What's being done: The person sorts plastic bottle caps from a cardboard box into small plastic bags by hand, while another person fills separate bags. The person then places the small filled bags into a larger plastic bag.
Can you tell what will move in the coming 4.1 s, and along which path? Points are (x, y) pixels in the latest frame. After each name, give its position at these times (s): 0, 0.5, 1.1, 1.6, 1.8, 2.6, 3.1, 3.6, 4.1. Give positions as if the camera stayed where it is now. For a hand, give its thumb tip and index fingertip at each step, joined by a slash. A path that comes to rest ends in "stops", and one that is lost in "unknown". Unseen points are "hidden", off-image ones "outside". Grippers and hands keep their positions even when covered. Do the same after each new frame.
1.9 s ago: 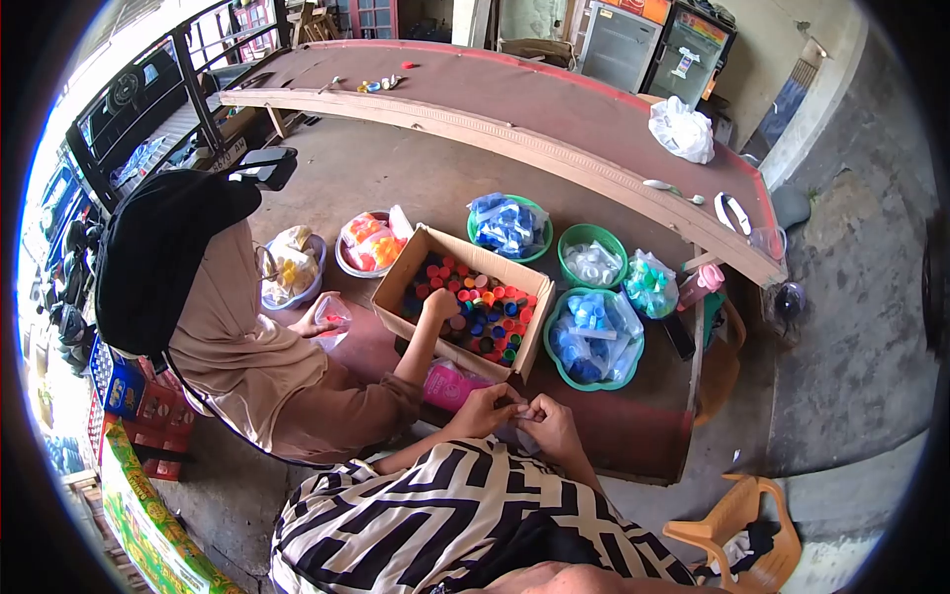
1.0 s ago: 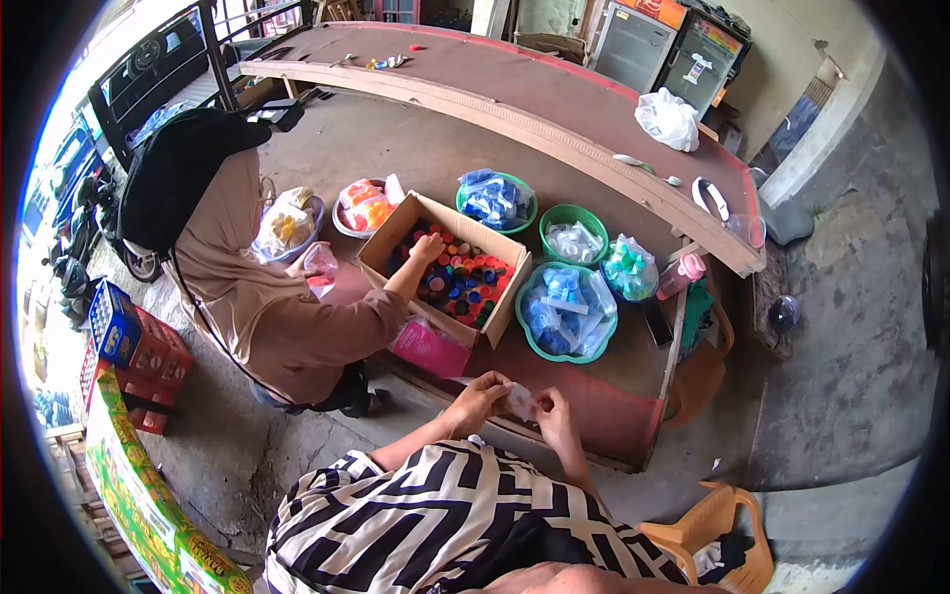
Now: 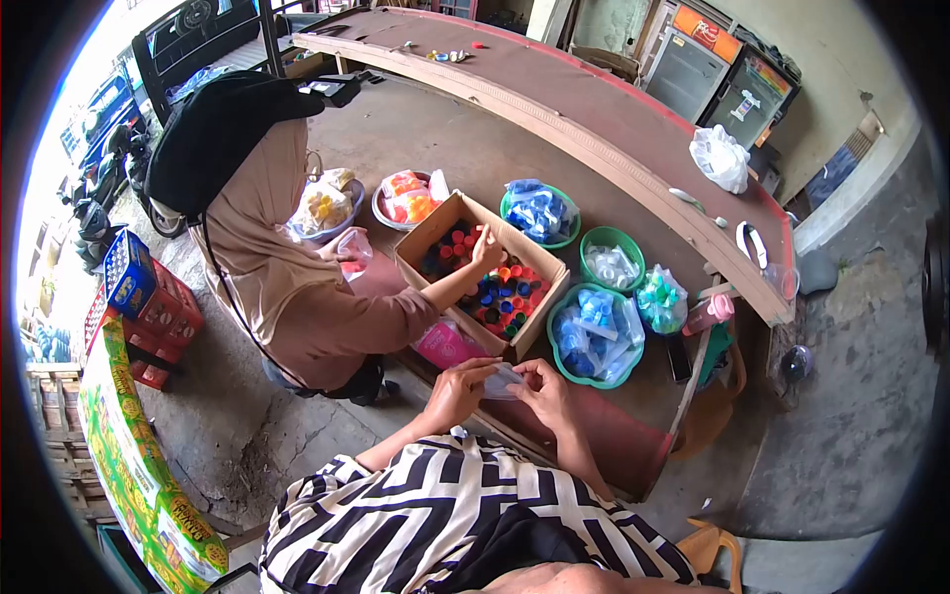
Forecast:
small clear plastic bag: (500, 383) (471, 348) (472, 337) (474, 331) (478, 339) (478, 332) (478, 325) (480, 325) (472, 340)
brown bottle cap: hidden hidden hidden hidden hidden (501, 289) (503, 300) (511, 300) (522, 322)
left hand: (479, 381)/(496, 365) (452, 347)/(469, 329) (460, 336)/(474, 319) (460, 331)/(471, 312) (464, 340)/(477, 321) (469, 336)/(477, 316) (469, 329)/(476, 308) (472, 329)/(480, 309) (461, 342)/(472, 323)
right hand: (512, 381)/(516, 368) (507, 293)/(509, 288) (499, 260)/(496, 250) (505, 278)/(504, 271) (507, 276)/(504, 263) (495, 288)/(494, 283) (491, 304)/(495, 286) (501, 303)/(506, 283) (514, 327)/(520, 306)

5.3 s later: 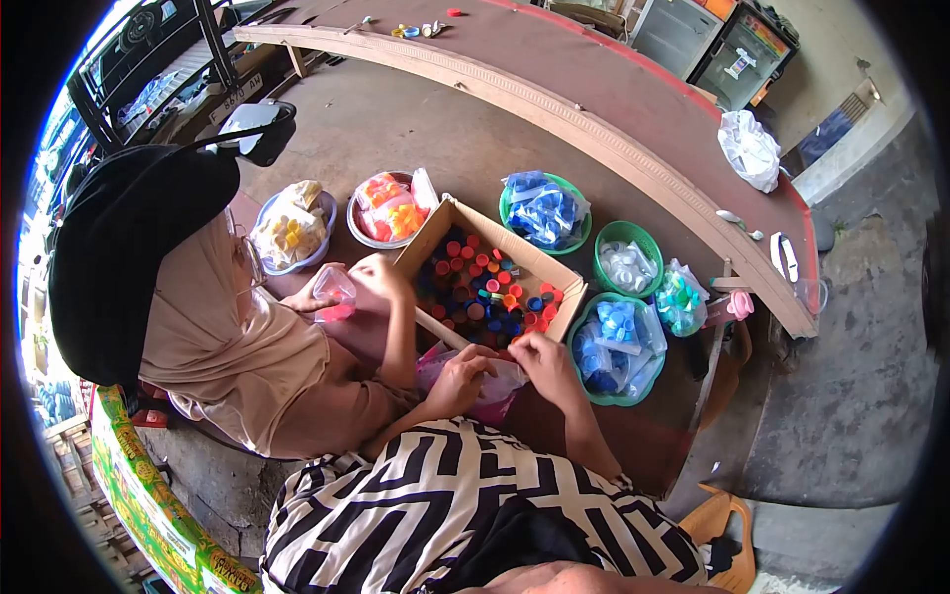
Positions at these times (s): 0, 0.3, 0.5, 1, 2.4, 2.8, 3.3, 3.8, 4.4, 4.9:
brown bottle cap: hidden hidden hidden hidden (496, 305) (501, 371) hidden hidden hidden hidden
brown bottle cap: hidden hidden hidden hidden hidden hidden hidden hidden (511, 339) (480, 374)
left hand: (479, 372)/(491, 370) (469, 377)/(491, 362) (475, 373)/(493, 359) (482, 369)/(498, 352) (462, 376)/(478, 350) (485, 377)/(501, 352) (468, 384)/(484, 357) (466, 382)/(486, 356) (469, 384)/(489, 360) (465, 375)/(480, 351)
right hand: (513, 345)/(519, 347) (481, 312)/(483, 304) (476, 308)/(475, 298) (515, 326)/(508, 314) (490, 306)/(493, 299) (507, 372)/(503, 359) (463, 319)/(458, 313) (481, 327)/(477, 317) (516, 335)/(521, 326) (493, 370)/(487, 356)

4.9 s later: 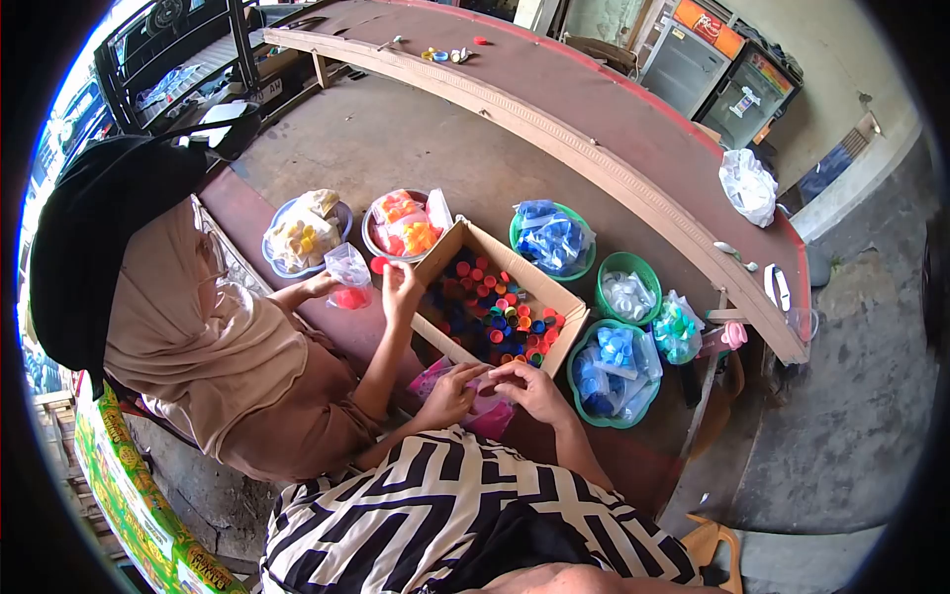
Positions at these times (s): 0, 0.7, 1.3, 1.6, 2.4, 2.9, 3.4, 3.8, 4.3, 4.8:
small clear plastic bag: (485, 396) (480, 384) (495, 389) (487, 407) (476, 414) (477, 409) (491, 404) (503, 412) (516, 404) (510, 392)
brown bottle cap: hidden hidden hidden hidden hidden hidden (531, 322) (532, 399) hidden hidden
left hand: (471, 388)/(486, 366) (460, 384)/(481, 359) (479, 387)/(498, 365) (479, 396)/(497, 371) (454, 419)/(476, 392) (453, 414)/(478, 386) (471, 410)/(491, 382) (488, 411)/(508, 385) (498, 400)/(521, 376) (495, 390)/(519, 368)
right hand: (499, 383)/(495, 369) (459, 296)/(452, 290) (518, 341)/(521, 327) (503, 392)/(500, 370) (506, 312)/(505, 307) (495, 306)/(492, 298) (523, 323)/(521, 317) (522, 397)/(526, 391) (543, 338)/(538, 334) (523, 296)/(519, 291)

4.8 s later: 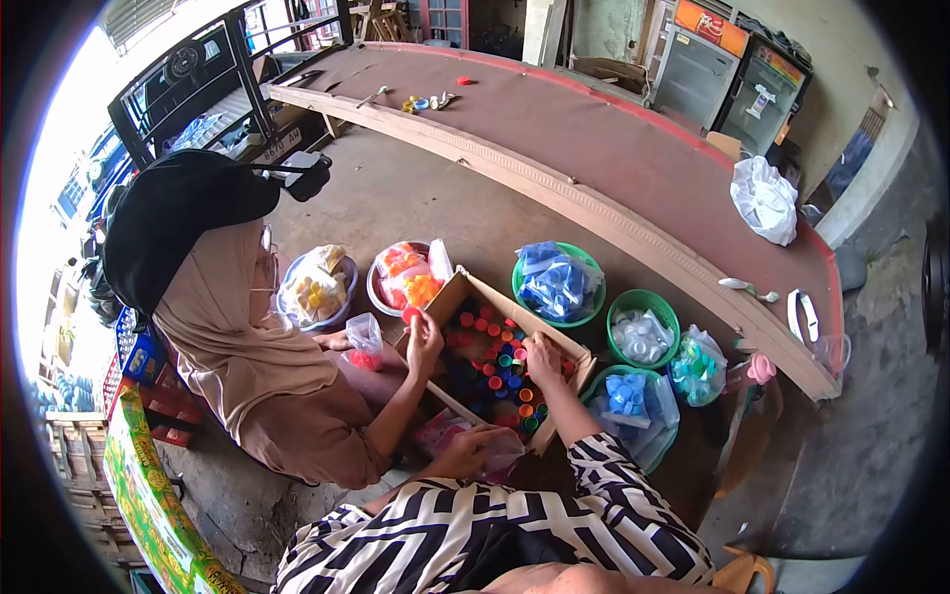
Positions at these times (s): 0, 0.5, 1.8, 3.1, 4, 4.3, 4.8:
small clear plastic bag: (500, 448) (502, 454) (484, 467) (481, 459) (475, 450) (483, 457) (468, 461)
left hand: (485, 446)/(510, 425) (484, 453)/(510, 431) (468, 462)/(492, 436) (475, 474)/(494, 431) (474, 463)/(489, 422) (477, 473)/(493, 432) (462, 473)/(472, 435)
right hand: (528, 345)/(525, 339) (530, 348)/(532, 339) (497, 459)/(491, 451) (517, 404)/(519, 397) (496, 377)/(494, 361) (518, 402)/(524, 375) (519, 410)/(521, 387)

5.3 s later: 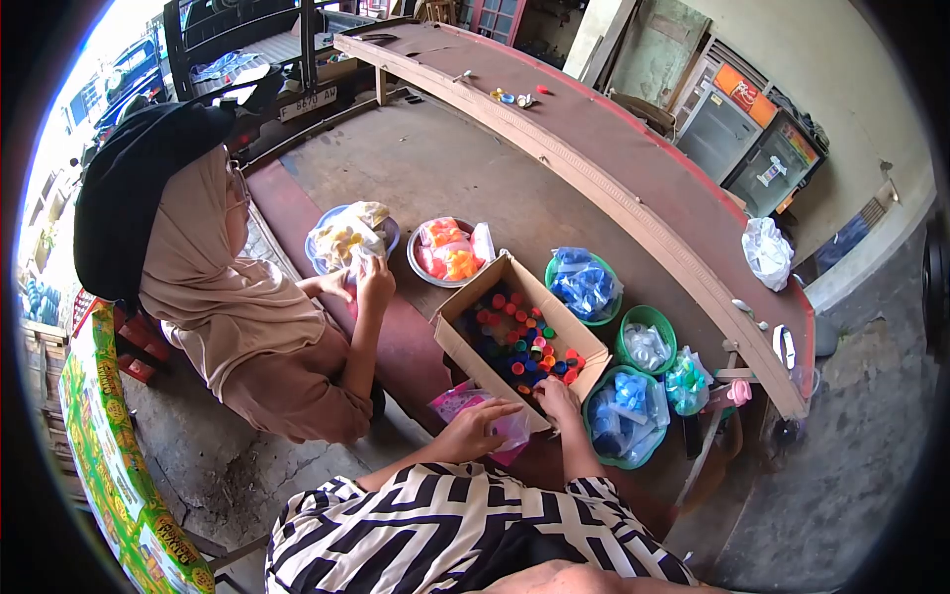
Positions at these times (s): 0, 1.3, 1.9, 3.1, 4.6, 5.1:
small clear plastic bag: (509, 426) (506, 407) (499, 391) (503, 402) (597, 508) (592, 483)
left hand: (503, 437)/(521, 403) (497, 410)/(514, 378) (488, 392)/(499, 358) (517, 427)/(533, 406) (602, 527)/(622, 504) (584, 472)/(588, 442)
right hand: (534, 392)/(537, 385) (536, 390)/(539, 381) (538, 390)/(540, 381) (563, 381)/(564, 376) (559, 497)/(563, 481) (600, 500)/(598, 493)

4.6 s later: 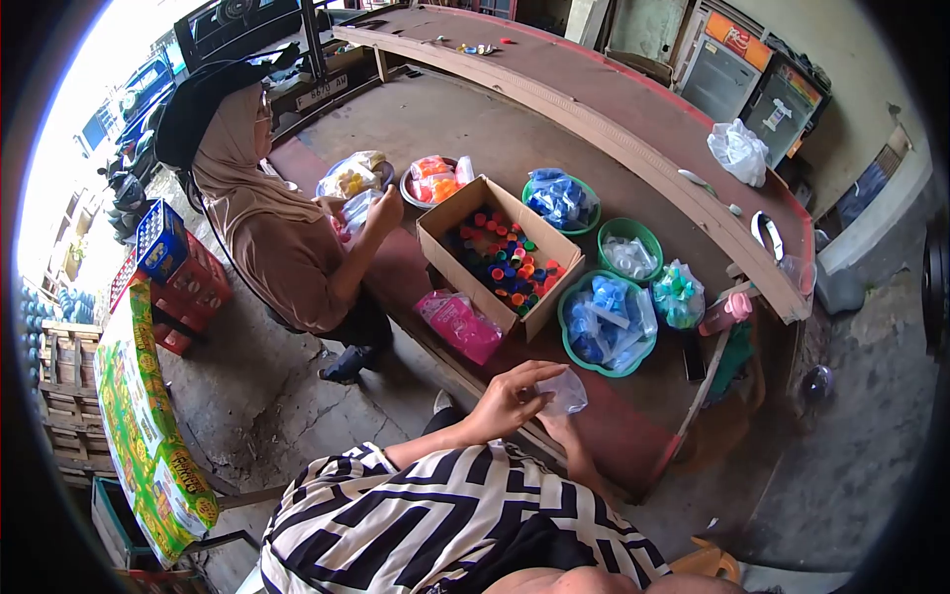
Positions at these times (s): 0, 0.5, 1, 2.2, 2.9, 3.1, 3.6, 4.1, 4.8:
small clear plastic bag: (560, 396) (550, 363) (521, 351) (531, 373) (491, 356) (473, 332) (442, 258) (441, 250) (447, 235)
left hand: (545, 394)/(562, 364) (524, 330)/(529, 301) (470, 308)/(473, 286) (489, 335)/(491, 314) (445, 324)/(443, 302) (432, 297)/(431, 274) (431, 255)/(440, 232) (432, 247)/(448, 224) (445, 227)/(458, 211)
right hand: (532, 397)/(536, 380) (569, 395)/(571, 392) (565, 391)/(564, 368) (578, 403)/(570, 388) (532, 378)/(532, 365) (504, 360)/(505, 346) (487, 312)/(489, 302) (502, 304)/(505, 297) (510, 249)/(517, 232)

